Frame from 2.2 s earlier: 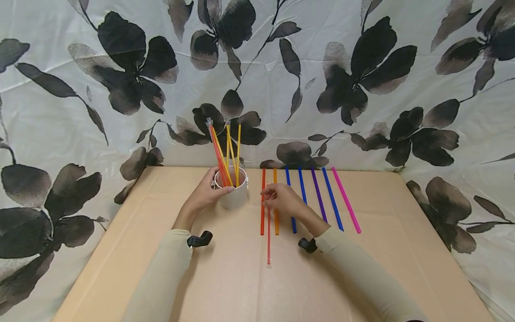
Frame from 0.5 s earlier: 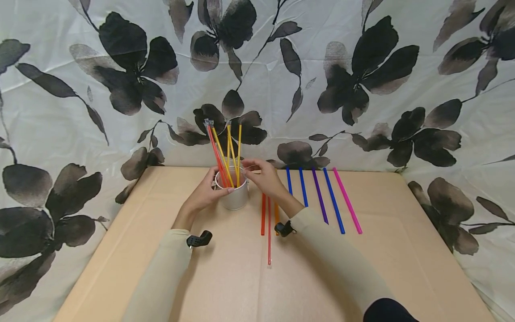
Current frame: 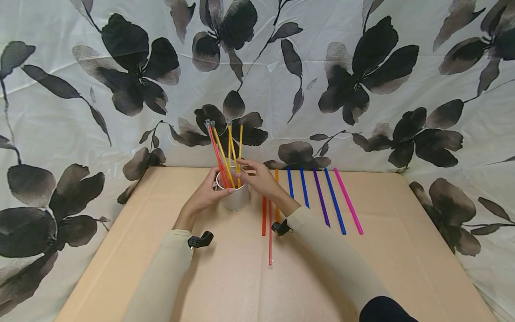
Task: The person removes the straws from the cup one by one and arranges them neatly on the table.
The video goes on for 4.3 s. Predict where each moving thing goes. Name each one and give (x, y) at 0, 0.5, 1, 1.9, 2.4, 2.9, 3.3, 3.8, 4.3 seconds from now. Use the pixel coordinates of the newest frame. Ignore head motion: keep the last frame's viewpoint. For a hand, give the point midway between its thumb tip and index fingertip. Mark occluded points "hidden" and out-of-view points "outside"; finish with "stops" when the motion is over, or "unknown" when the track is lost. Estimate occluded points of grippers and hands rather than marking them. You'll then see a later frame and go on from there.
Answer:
yellow straw: (240, 159) (244, 158) (249, 155) (262, 144) (268, 140) (275, 151) (279, 161) (283, 174) (286, 184)
right hand: (234, 168) (238, 166) (245, 161) (257, 147) (264, 143) (273, 151) (277, 159) (281, 172) (284, 182)

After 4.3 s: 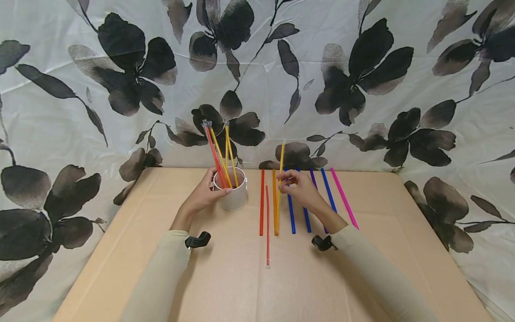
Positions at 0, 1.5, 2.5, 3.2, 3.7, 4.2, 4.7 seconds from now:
yellow straw: (280, 186) (284, 212) (283, 221) stops
right hand: (278, 183) (280, 210) (279, 216) (280, 210) (272, 196) (264, 190) (252, 180)

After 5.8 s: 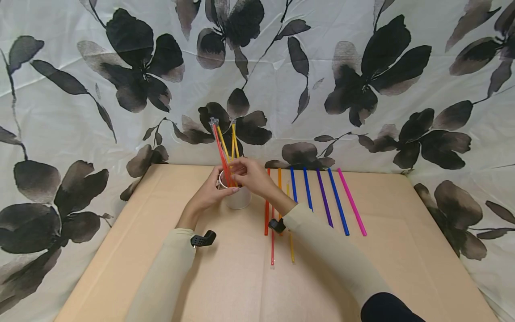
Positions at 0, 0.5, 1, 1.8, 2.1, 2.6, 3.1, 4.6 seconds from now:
red wrapped straw: (224, 157) (223, 156) (221, 157) (223, 150) (230, 146) (241, 137) (253, 130) (287, 165)
right hand: (229, 171) (224, 170) (219, 176) (222, 171) (228, 165) (236, 154) (246, 144) (284, 165)

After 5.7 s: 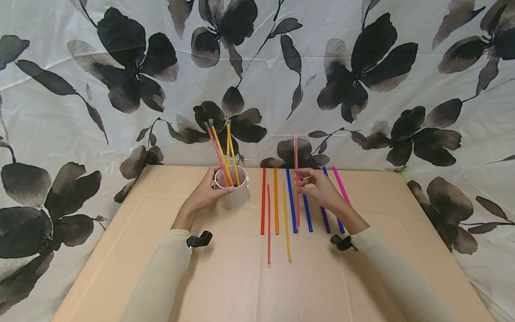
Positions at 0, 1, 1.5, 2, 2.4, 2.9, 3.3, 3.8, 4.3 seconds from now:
red wrapped straw: (297, 182) (306, 199) (307, 201) (308, 203) stops
right hand: (295, 181) (298, 198) (298, 204) (297, 205) (297, 207) (297, 207) (296, 203) (289, 196) (276, 184)

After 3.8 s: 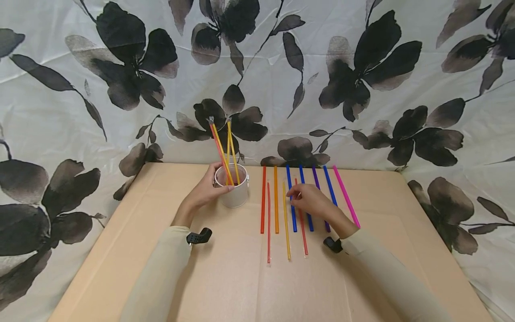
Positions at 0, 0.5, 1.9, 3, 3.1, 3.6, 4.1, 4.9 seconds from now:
yellow wrapped straw: (223, 154) (223, 154) (223, 154) (222, 154) (221, 154) (220, 155) (224, 148) (243, 134)
right hand: (287, 200) (274, 187) (241, 166) (225, 164) (224, 164) (223, 165) (225, 159) (241, 139)

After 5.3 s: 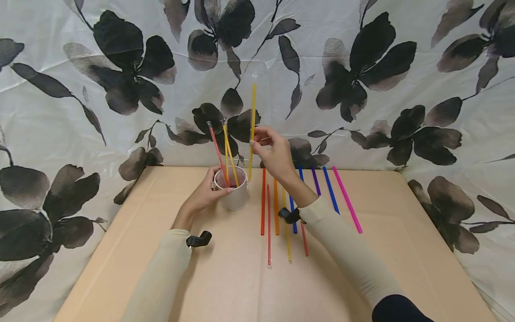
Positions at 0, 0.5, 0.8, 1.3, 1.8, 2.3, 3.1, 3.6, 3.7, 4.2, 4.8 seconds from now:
yellow wrapped straw: (253, 132) (267, 142) (278, 150) (296, 166) (307, 180) (313, 189) (319, 208) (320, 216) stops
right hand: (250, 137) (265, 146) (276, 152) (294, 164) (306, 174) (312, 184) (317, 198) (317, 206) (317, 207) (311, 200) (273, 177)

